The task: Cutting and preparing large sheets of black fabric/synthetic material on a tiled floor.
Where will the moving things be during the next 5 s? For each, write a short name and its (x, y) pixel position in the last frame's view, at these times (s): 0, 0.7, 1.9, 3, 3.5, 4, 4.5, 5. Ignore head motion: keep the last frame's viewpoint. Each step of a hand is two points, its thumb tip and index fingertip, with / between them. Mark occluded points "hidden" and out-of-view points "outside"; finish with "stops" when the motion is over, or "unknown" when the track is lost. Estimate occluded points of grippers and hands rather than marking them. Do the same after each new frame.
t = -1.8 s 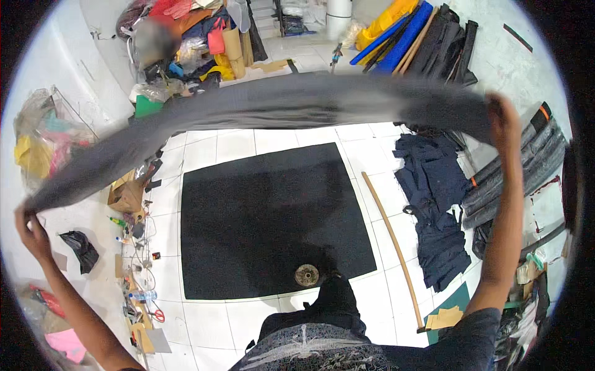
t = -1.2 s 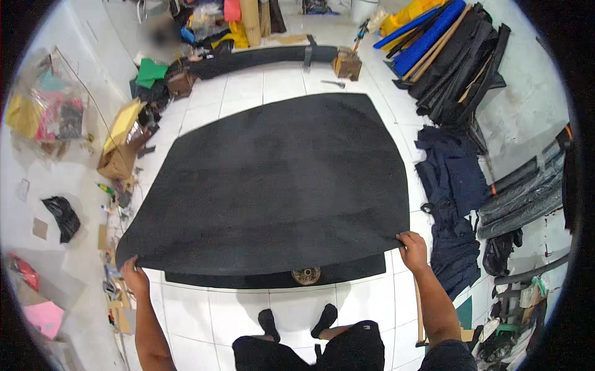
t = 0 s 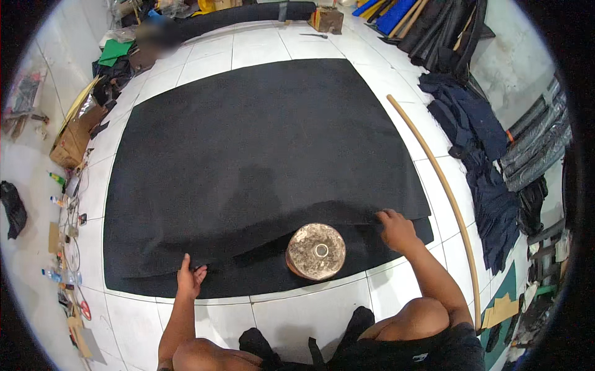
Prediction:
large black fabric sheet: (260, 153) (255, 155) (278, 168) (277, 168) (276, 168) (274, 174) (284, 172) (285, 180)
rusty red tin can weight: (315, 251) (309, 274) (330, 324) stops
left hand: (185, 257)/(196, 262) (204, 259)/(205, 260) (176, 268)/(172, 266) (166, 278)/(168, 278) (167, 284)/(171, 282) (163, 281)/(166, 276) (168, 280)/(171, 282) (169, 283)/(173, 280)
right hand: (381, 232)/(377, 215) (319, 289)/(320, 273) (379, 245)/(383, 247) (416, 241)/(422, 243) (417, 239)/(419, 240) (412, 232)/(413, 240) (415, 238)/(413, 249) (418, 239)/(427, 245)

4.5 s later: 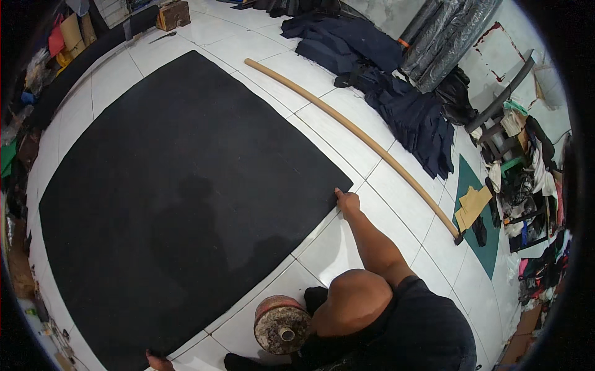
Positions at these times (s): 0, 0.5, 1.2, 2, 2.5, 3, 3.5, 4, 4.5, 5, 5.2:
large black fabric sheet: (178, 190) (182, 197) (166, 215) (131, 249) (123, 251) (138, 220) (170, 202) stops
rusty red tin can weight: (282, 325) (282, 325) (282, 325) (282, 325) (282, 325) (282, 325) (282, 325) (282, 325) (284, 323) (274, 321) (246, 292)
left hand: (149, 346)/(153, 345) (153, 347)/(154, 342) (155, 352)/(156, 349) (145, 354)/(147, 363) (147, 354)/(149, 361) (159, 338)/(145, 337) (201, 334)/(182, 322) (200, 336)/(181, 325) (199, 330)/(180, 314) (199, 332)/(183, 318) (203, 326)/(186, 312)
right hand: (335, 189)/(340, 200) (341, 187)/(354, 189) (345, 175)/(352, 170) (310, 235)/(305, 218) (312, 237)/(306, 217) (305, 232)/(306, 221) (330, 187)/(336, 177) (337, 178)/(343, 171) (282, 301)/(268, 286) (285, 324)/(283, 313) (260, 289)/(260, 277)

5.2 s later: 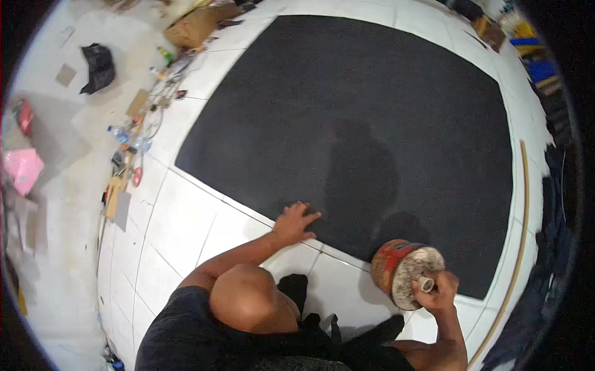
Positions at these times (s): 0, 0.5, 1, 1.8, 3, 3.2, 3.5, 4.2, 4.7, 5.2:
large black fabric sheet: (363, 134) (363, 134) (363, 134) (363, 134) (363, 134) (363, 134) (363, 134) (363, 134) (363, 134) (437, 88)
rusty red tin can weight: (407, 274) (416, 238) (421, 236) stops
left hand: (313, 236)/(319, 214) (324, 230)/(315, 208) outside/(214, 361) (142, 286)/(151, 283) (538, 246)/(519, 251) unknown
right hand: (415, 284)/(427, 279) (435, 262)/(441, 241) outside unknown

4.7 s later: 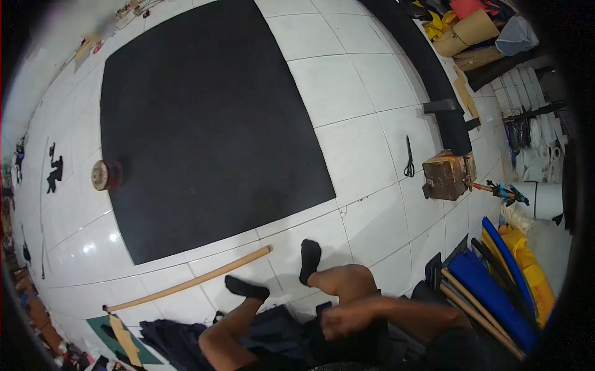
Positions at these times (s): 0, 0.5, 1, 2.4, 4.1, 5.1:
large black fabric sheet: (205, 125) (212, 123) (199, 119) (210, 122) (211, 121) (217, 134)
left hand: (177, 350)/(178, 352) (190, 253)/(182, 250) (180, 239)/(172, 245) (182, 243)/(171, 248) (173, 249)/(168, 251) (173, 244)/(169, 245)
right hand: (329, 322)/(327, 318) (324, 177)/(334, 173) (324, 179)/(334, 175) (326, 170)/(334, 170) (308, 116)/(312, 121) (328, 178)/(332, 177)

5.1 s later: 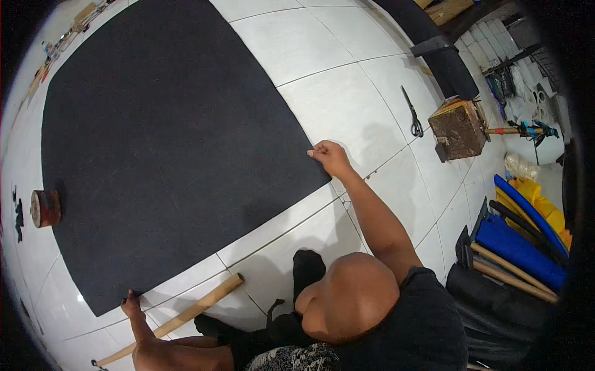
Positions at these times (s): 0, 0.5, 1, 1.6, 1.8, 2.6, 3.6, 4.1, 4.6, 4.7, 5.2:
large black fabric sheet: (163, 139) (157, 147) (133, 155) (117, 170) (119, 167) (116, 144) (130, 128) (134, 140) (141, 119) stops
left hand: (129, 288)/(127, 289) (128, 290)/(126, 291) (133, 287)/(130, 297) (130, 291)/(128, 298) (132, 287)/(129, 294) (130, 283)/(131, 294) (127, 292)/(128, 292) (123, 295)/(127, 295) (139, 296)/(125, 289) stops
right hand: (309, 154)/(315, 152) (310, 155)/(314, 151) (315, 165)/(313, 151) (316, 190)/(310, 175) (321, 186)/(313, 173) (317, 192)/(314, 175) (306, 206)/(309, 184) (317, 200)/(316, 180) (324, 188)/(324, 177) (323, 185)/(323, 176) (325, 187)/(325, 181)

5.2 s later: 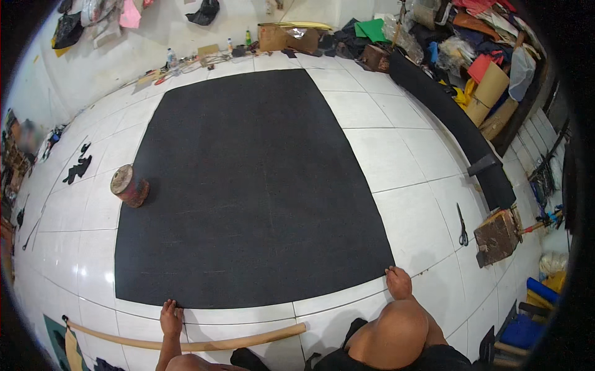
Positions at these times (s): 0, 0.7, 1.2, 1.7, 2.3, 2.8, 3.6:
long cardboard tube: (184, 347) (154, 297) (243, 162) (274, 235) (309, 172) (300, 145) (260, 120)
left hand: (179, 312)/(173, 303) (130, 291)/(126, 294) (246, 226)/(240, 221) (253, 229)/(233, 222) (258, 234)/(236, 226) (264, 239)/(244, 236) (208, 171)/(190, 170)
right hand: (387, 275)/(388, 271) (308, 293)/(298, 260) (311, 233)/(311, 205) (315, 241)/(312, 223) (313, 164)/(310, 154) (296, 137)/(300, 127) (238, 109)/(235, 103)

